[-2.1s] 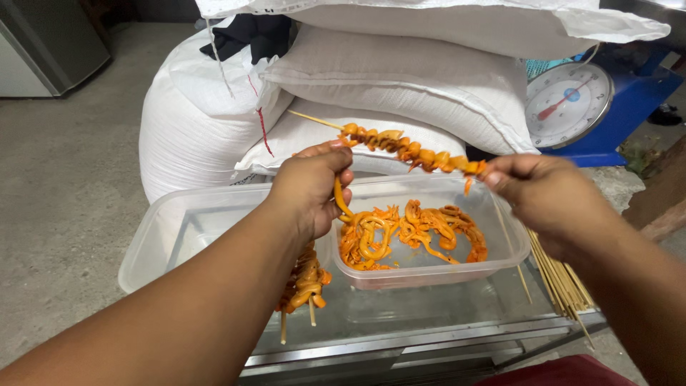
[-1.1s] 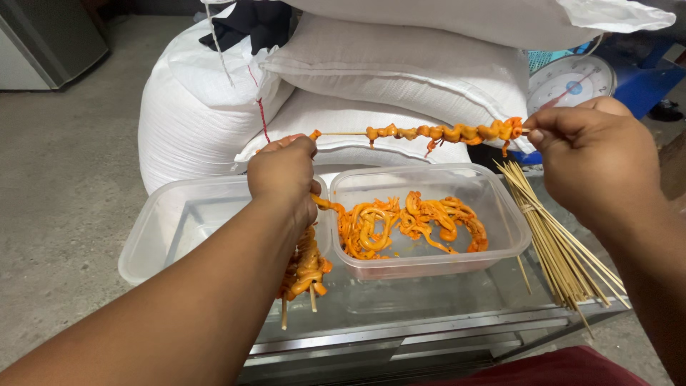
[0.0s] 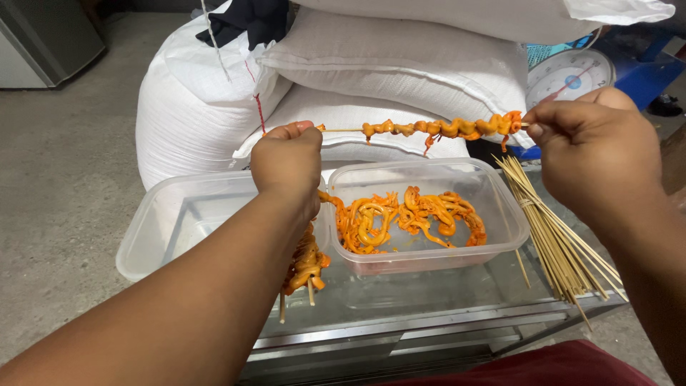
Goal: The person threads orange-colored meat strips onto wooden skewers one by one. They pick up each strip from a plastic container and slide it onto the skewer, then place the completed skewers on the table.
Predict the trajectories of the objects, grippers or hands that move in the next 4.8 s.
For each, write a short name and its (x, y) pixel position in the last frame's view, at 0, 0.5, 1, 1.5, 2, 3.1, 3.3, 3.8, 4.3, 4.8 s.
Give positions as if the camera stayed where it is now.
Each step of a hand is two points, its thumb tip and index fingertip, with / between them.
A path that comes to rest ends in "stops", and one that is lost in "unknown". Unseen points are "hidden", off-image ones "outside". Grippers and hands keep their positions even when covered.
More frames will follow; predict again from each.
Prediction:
wooden skewer with orange meat: (433, 129) (424, 129) (437, 136) (441, 150) (421, 161) (433, 148) (433, 147) (432, 152) (432, 155) (416, 155)
long orange meat strip: (324, 197) (332, 197) (331, 194) (324, 177) (326, 169) (328, 188) (328, 189) (341, 192) (336, 177) (347, 160)
left hand: (315, 133)/(312, 128) (331, 131)/(325, 122) (334, 149)/(337, 144) (328, 141)/(340, 143) (316, 112)/(336, 118) (329, 161)/(332, 155) (329, 165)/(331, 158) (341, 170)/(341, 159) (329, 154)/(337, 157) (330, 115)/(342, 122)
right hand: (533, 124)/(537, 114) (528, 128)/(523, 116) (542, 124)/(541, 114) (537, 150)/(528, 152) (509, 187)/(507, 188) (537, 144)/(532, 147) (541, 141)/(539, 135) (533, 135)/(531, 124) (530, 162)/(524, 162) (496, 186)/(494, 189)

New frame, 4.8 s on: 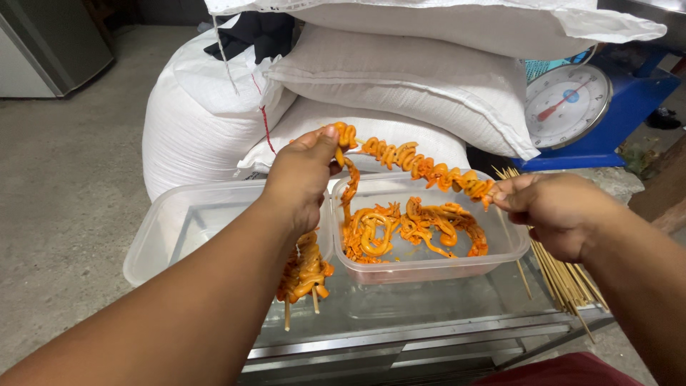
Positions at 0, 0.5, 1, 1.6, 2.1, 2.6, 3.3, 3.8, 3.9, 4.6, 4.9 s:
wooden skewer with orange meat: (418, 165) (421, 156) (426, 149) (428, 138) (428, 143) (432, 152) (418, 170) (431, 166) (431, 165) (433, 160) (432, 158)
long orange meat strip: (350, 169) (346, 168) (325, 183) (328, 183) (326, 178) (326, 183) (338, 176) (353, 175) (355, 179) (327, 191) (325, 191)
left hand: (334, 125)/(346, 133) (354, 163)/(338, 139) (326, 151)/(327, 144) (330, 154)/(320, 138) (326, 153)/(319, 129) (327, 154)/(334, 136) (339, 143)/(298, 115) (350, 178)/(351, 159) (353, 182)/(363, 177) (330, 160)/(333, 158) (335, 161)/(337, 158)
right hand: (497, 197)/(495, 199) (499, 186)/(498, 191) (521, 149)/(518, 151) (540, 125)/(539, 117) (538, 134)/(536, 134) (538, 146)/(533, 148) (508, 196)/(503, 196) (525, 190)/(518, 190) (527, 188)/(520, 188) (535, 162)/(529, 165) (538, 153)/(536, 154)

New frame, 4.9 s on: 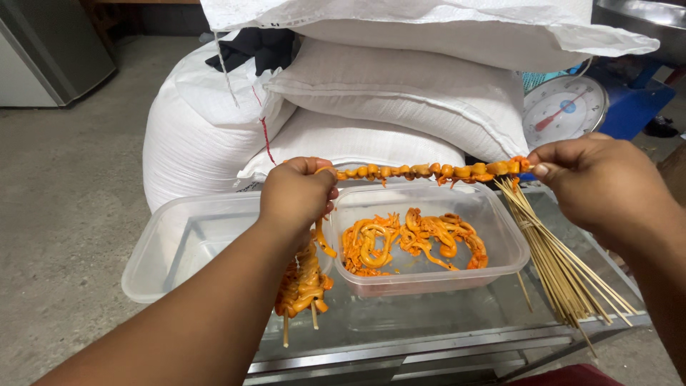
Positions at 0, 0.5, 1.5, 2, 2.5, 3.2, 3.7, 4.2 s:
wooden skewer with orange meat: (429, 170) (428, 170) (423, 183) (414, 193) (407, 189) (400, 188) (391, 182) (390, 184)
long orange meat strip: (324, 204) (324, 217) (341, 190) (341, 192) (342, 194) (352, 196) (347, 174) (338, 163)
left hand: (333, 174)/(335, 171) (341, 181)/(342, 178) (331, 155)/(347, 160) (336, 149)/(340, 151) (339, 147)/(344, 150) (363, 163)/(346, 158) (374, 166)/(352, 158) (387, 172)/(373, 165)
right hand: (533, 166)/(532, 166) (537, 165)/(535, 157) (521, 205)/(516, 205) (502, 224)/(495, 226) (500, 225)/(493, 225) (489, 228)/(486, 228) (473, 223)/(470, 228) (473, 222)/(469, 225)

